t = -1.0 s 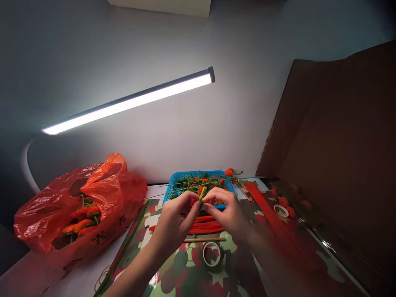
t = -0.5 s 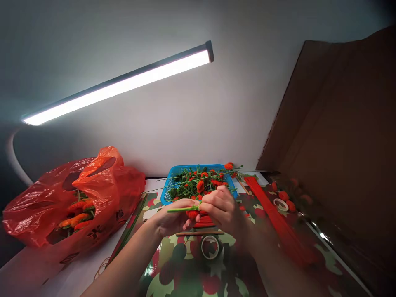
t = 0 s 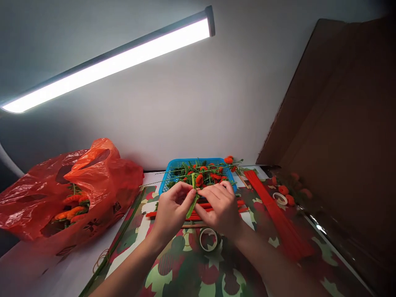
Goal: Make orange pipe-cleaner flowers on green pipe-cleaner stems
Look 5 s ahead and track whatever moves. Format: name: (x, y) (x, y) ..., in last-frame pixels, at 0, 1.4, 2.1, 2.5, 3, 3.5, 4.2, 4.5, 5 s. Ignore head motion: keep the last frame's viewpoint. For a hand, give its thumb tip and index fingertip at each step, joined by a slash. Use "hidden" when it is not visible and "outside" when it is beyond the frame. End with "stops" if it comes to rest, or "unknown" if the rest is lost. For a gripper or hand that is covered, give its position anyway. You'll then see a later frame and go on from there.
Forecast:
orange pipe-cleaner flower with green stem: (195, 194) (198, 196) (198, 195) (192, 217) (195, 187) (197, 189) (199, 191) stops
left hand: (198, 191)/(195, 194) (193, 198)/(199, 194) (194, 195)/(199, 194) (197, 211)/(197, 215) (196, 192)/(197, 185) (194, 190)/(198, 179) (196, 194)/(199, 188) (194, 192)/(194, 187) (193, 197)/(197, 195)
right hand: (196, 201)/(198, 197) (201, 191)/(201, 194) (199, 191)/(201, 196) (203, 204)/(201, 210) (207, 193)/(205, 198) (207, 198)/(203, 193) (204, 185)/(204, 192) (199, 195)/(200, 193) (199, 192)/(203, 196)

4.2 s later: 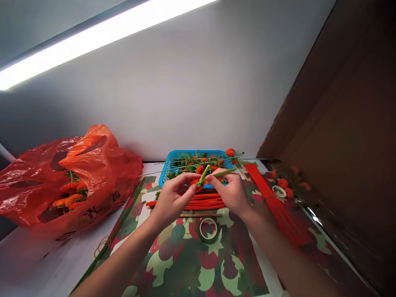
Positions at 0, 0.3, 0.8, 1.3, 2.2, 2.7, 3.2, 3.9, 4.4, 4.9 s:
orange pipe-cleaner flower with green stem: (200, 181) (198, 182) (201, 183) (201, 187) (201, 189) (201, 186) (204, 185) (201, 194) (200, 189) (203, 188)
left hand: (197, 184)/(200, 178) (195, 182)/(195, 178) (195, 187)/(199, 185) (195, 190)/(200, 189) (202, 188)/(199, 192) (199, 188)/(198, 194) (196, 191)/(199, 197) (202, 191)/(197, 195) (200, 187)/(196, 193) (198, 192)/(199, 199)
right hand: (206, 176)/(206, 182) (201, 185)/(201, 183) (201, 183)/(204, 186) (199, 187)/(201, 186) (208, 196)/(200, 192) (203, 181)/(202, 184) (205, 182)/(207, 185) (207, 194)/(208, 196) (207, 188)/(206, 189) (203, 189)/(209, 181)

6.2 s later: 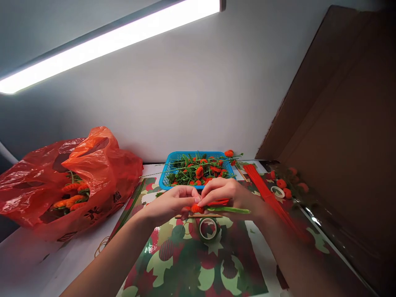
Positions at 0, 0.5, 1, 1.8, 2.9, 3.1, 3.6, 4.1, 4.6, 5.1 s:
orange pipe-cleaner flower with green stem: (200, 207) (200, 184) (197, 185) (200, 190) (198, 194) (197, 193) (199, 189) (201, 184) (199, 183) (198, 191)
left hand: (203, 201)/(197, 206) (196, 188)/(196, 194) (195, 184)/(191, 189) (200, 192)/(191, 186) (200, 193)/(192, 191) (201, 193)/(189, 192) (200, 190)/(190, 188) (200, 190)/(191, 180) (195, 186)/(199, 188) (199, 189)/(196, 193)
right hand: (206, 214)/(199, 211) (203, 179)/(205, 182) (203, 185)/(203, 180) (200, 191)/(210, 197) (202, 188)/(201, 185) (199, 187)/(199, 186) (206, 178)/(204, 180) (208, 176)/(206, 173) (204, 180)/(204, 182) (208, 189)/(199, 192)

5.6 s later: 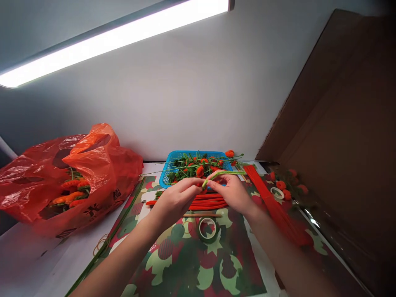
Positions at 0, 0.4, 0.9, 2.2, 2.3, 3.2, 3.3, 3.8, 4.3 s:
orange pipe-cleaner flower with green stem: (204, 185) (209, 185) (206, 183) (200, 183) (198, 185) (205, 187) (205, 187) (210, 199) (199, 185)
left hand: (197, 192)/(203, 196) (202, 199)/(209, 201) (211, 194)/(207, 195) (198, 181)/(196, 183) (197, 180)/(193, 182) (208, 190)/(209, 195) (209, 194)/(208, 198) (212, 208)/(210, 205) (198, 181)/(199, 187)
right hand: (206, 181)/(204, 183) (210, 191)/(214, 198) (209, 182)/(206, 188) (205, 183)/(204, 185) (205, 184)/(204, 186) (207, 185)/(206, 190) (207, 186)/(205, 191) (206, 183)/(210, 186) (199, 194)/(201, 181)

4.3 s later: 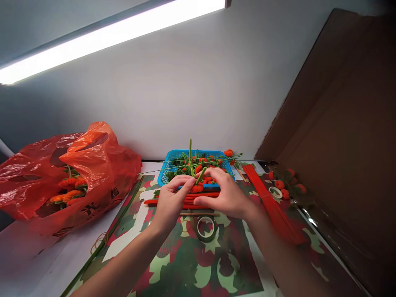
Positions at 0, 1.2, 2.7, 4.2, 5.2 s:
left hand: (196, 180)/(197, 186) (193, 184)/(193, 193) (195, 182)/(191, 192) (186, 182)/(183, 187) (193, 186)/(192, 186)
right hand: (196, 193)/(198, 180) (202, 185)/(197, 187) (199, 185)/(196, 185) (198, 190)/(197, 194) (197, 185)/(199, 192)

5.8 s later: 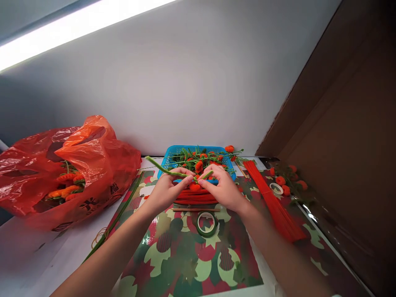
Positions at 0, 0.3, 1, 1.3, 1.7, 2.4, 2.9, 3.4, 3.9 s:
orange pipe-cleaner flower with green stem: (196, 182) (198, 178) (194, 193) (193, 180) (194, 178) (195, 184) (202, 182) (198, 178) (205, 184)
left hand: (195, 178)/(194, 178) (199, 182)/(196, 178) (203, 195)/(203, 196) (197, 181)/(197, 178) (196, 184)/(192, 180) (199, 187)/(195, 186) (200, 184)/(201, 187) (196, 175)/(195, 179) (205, 190)/(203, 199)
right hand: (199, 180)/(199, 184) (200, 179)/(199, 180) (198, 185)/(192, 189) (200, 182)/(197, 185) (202, 174)/(202, 175) (201, 182)/(195, 185) (204, 180)/(206, 182) (204, 179)/(205, 179) (202, 184)/(206, 189)

